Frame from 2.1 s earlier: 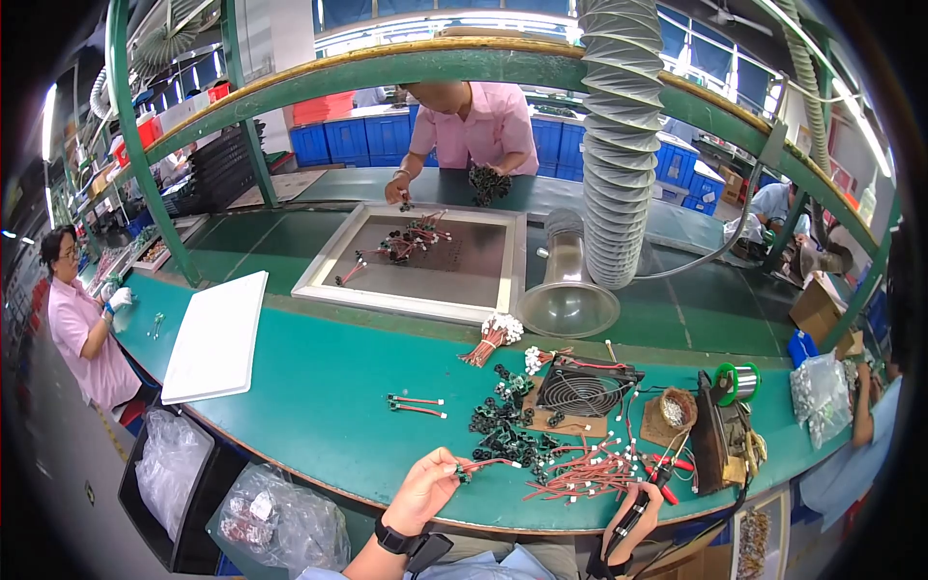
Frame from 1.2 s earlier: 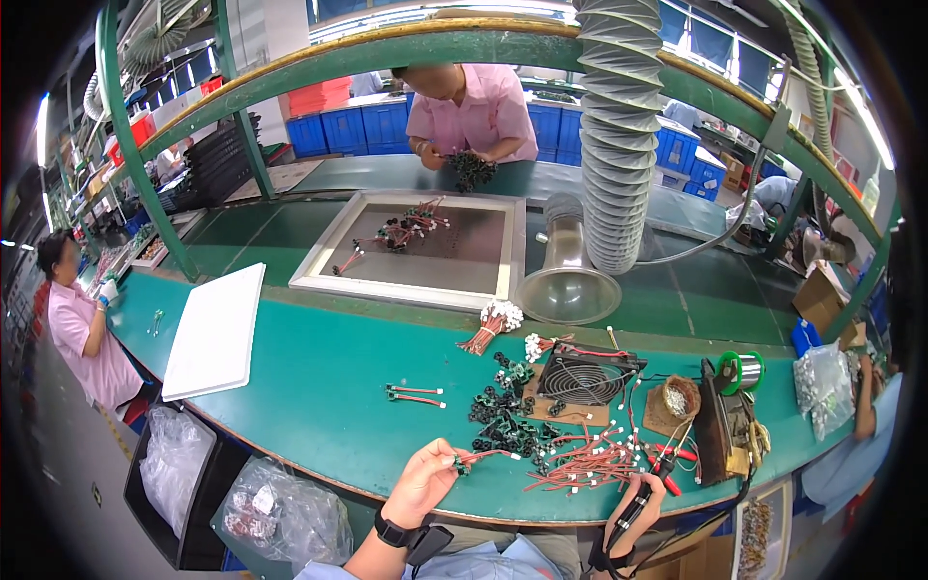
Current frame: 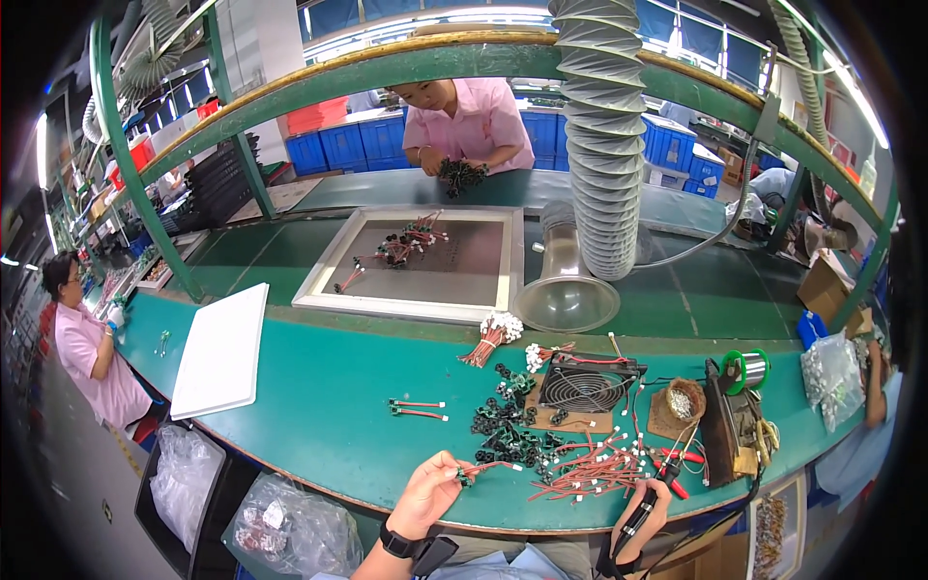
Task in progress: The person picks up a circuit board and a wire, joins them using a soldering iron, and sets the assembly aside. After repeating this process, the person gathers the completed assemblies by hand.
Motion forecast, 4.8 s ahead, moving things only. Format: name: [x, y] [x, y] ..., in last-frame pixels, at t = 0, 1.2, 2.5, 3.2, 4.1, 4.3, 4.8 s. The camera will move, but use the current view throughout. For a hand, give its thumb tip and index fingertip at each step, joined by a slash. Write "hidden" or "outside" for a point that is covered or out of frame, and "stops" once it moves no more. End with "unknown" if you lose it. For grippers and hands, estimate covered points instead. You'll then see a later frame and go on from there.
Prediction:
small green circuit board with red lead: [465, 477] [464, 477] [439, 477] [445, 480] [513, 493] [522, 494] [524, 493]
black soldering iron with solder feed tube: [654, 492] [652, 490] [649, 483] [667, 481] [665, 509] [619, 536] [575, 555]
left hand: [452, 468]/[451, 469] [453, 469]/[451, 469] [429, 471]/[427, 467] [437, 469]/[432, 466] [503, 484]/[499, 485] [514, 485]/[508, 487] [519, 489]/[511, 486]
right hand: [640, 484]/[649, 484] [644, 484]/[650, 482] [631, 482]/[641, 478] [650, 475]/[661, 468] [641, 531]/[668, 506] [599, 569]/[640, 526] [556, 578]/[576, 550]

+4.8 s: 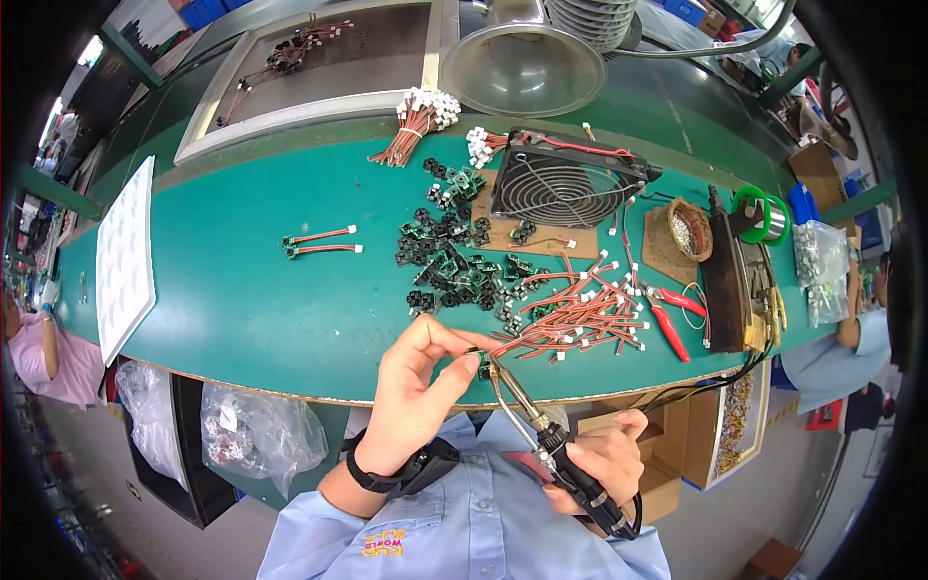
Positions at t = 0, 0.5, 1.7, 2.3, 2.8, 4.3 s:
small green circuit board with red lead: [484, 364] [482, 369] [487, 360] [444, 362] [432, 364] [519, 387]
black soldering iron with solder feed tube: [563, 452] [559, 459] [562, 455] [688, 337] [567, 337] [591, 372]
left hand: [477, 358]/[463, 354] [477, 359]/[463, 355] [482, 357]/[472, 352] [433, 359]/[428, 357] [415, 357]/[410, 356] [514, 413]/[521, 401]
right hand: [539, 482]/[565, 451] [540, 481]/[562, 447] [544, 486]/[572, 447] [667, 335]/[690, 315] [550, 366]/[551, 346] [529, 418]/[568, 404]

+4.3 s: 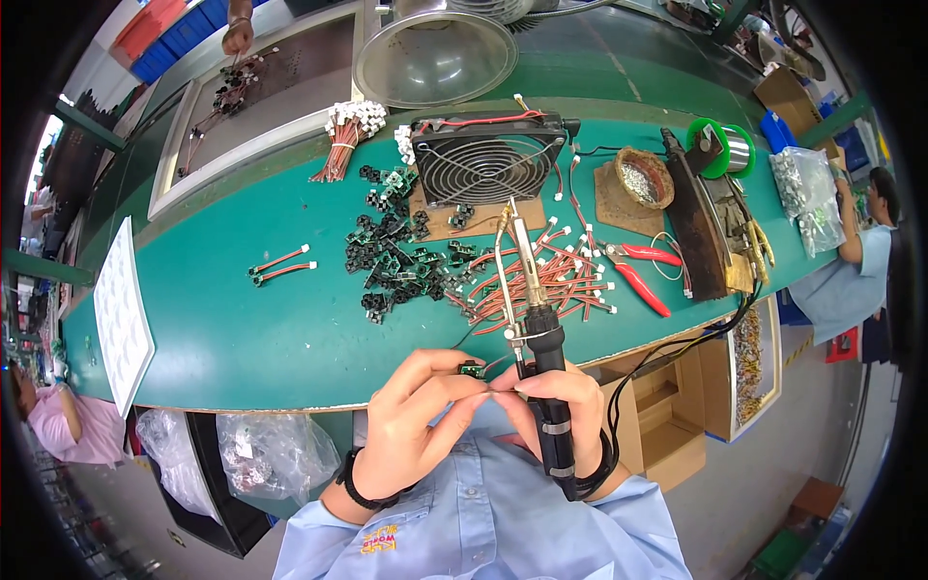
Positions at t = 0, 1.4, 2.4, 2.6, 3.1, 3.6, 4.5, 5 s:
black soldering iron with solder feed tube: [544, 345] [528, 342] [526, 345] [526, 347] [527, 345] [525, 342] [535, 325] [582, 354]
left hand: [474, 398]/[475, 385] [441, 370]/[468, 343] unknown
right hand: [492, 401]/[519, 382] [471, 399]/[502, 372] [475, 407]/[502, 373] [474, 408]/[502, 375] [477, 404]/[502, 372] [483, 400]/[500, 365] [486, 390]/[513, 351] [543, 372]/[572, 338]

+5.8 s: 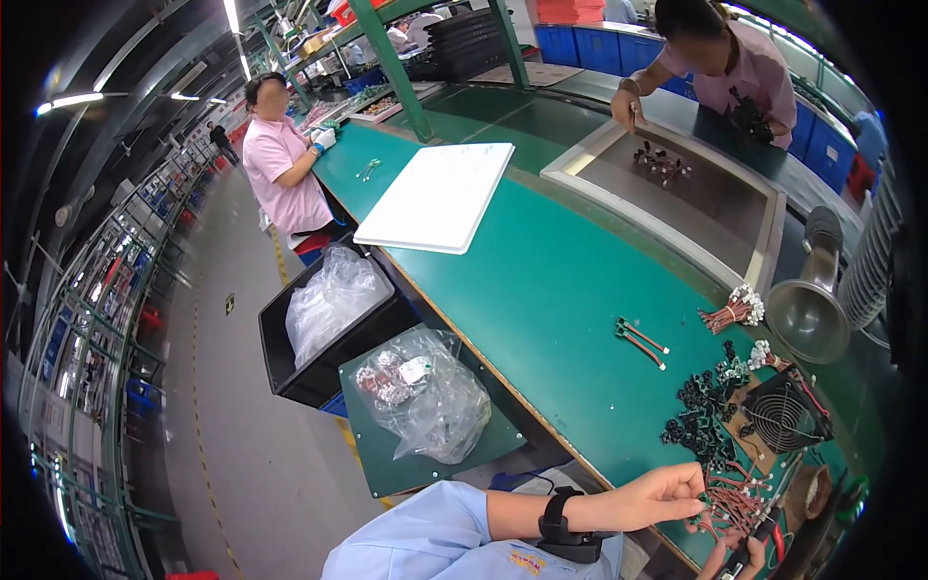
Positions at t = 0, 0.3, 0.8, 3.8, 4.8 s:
small green circuit board with red lead: [702, 506] [679, 465] [660, 446] stops
red and black wire with white connector: hidden [706, 487] [684, 469] stops
left hand: [698, 506]/[694, 503] [676, 455]/[671, 457] [657, 435]/[658, 442] stops

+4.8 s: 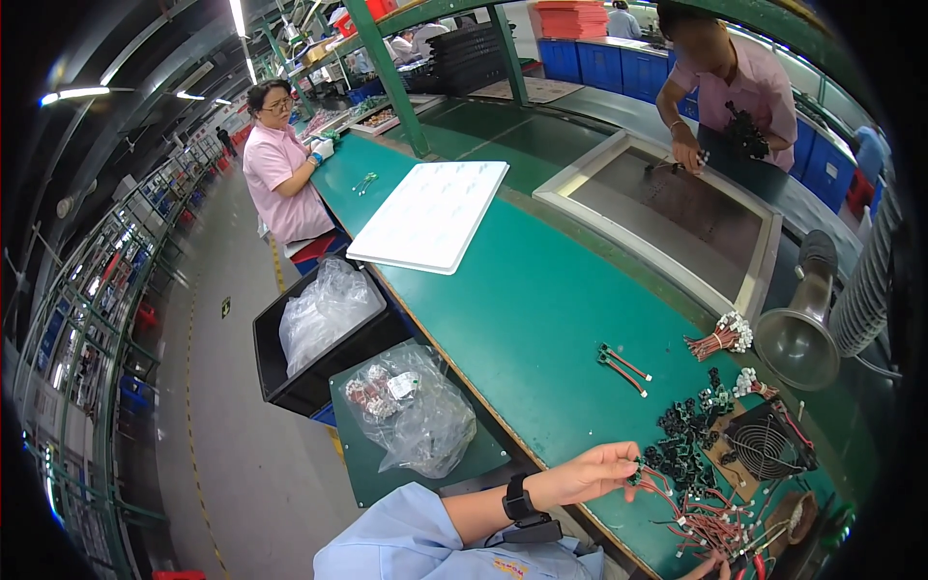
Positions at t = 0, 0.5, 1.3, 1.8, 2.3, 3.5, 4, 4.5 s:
black soldering iron with solder feed tube: [742, 560] [725, 565] [723, 563] [720, 565] [719, 567] [722, 561] [760, 541] [766, 539]
right hand: [712, 554]/[720, 557] [698, 556]/[705, 557] [703, 556]/[718, 557] [708, 552]/[716, 553] [705, 554]/[713, 555] [711, 570]/[717, 573] [703, 536]/[711, 537] [716, 544]/[723, 548]

